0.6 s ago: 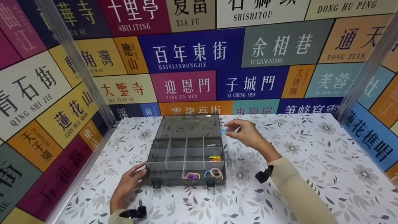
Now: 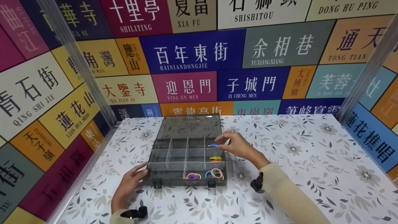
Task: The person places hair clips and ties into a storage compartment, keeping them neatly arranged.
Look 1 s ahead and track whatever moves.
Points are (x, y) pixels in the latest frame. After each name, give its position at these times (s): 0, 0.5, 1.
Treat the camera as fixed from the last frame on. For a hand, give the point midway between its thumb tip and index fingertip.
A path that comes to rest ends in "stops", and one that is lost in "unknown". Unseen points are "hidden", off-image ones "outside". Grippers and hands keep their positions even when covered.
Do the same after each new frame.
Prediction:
blue hair clip: (213, 146) (213, 153) (214, 156)
right hand: (220, 142) (219, 150) (219, 153)

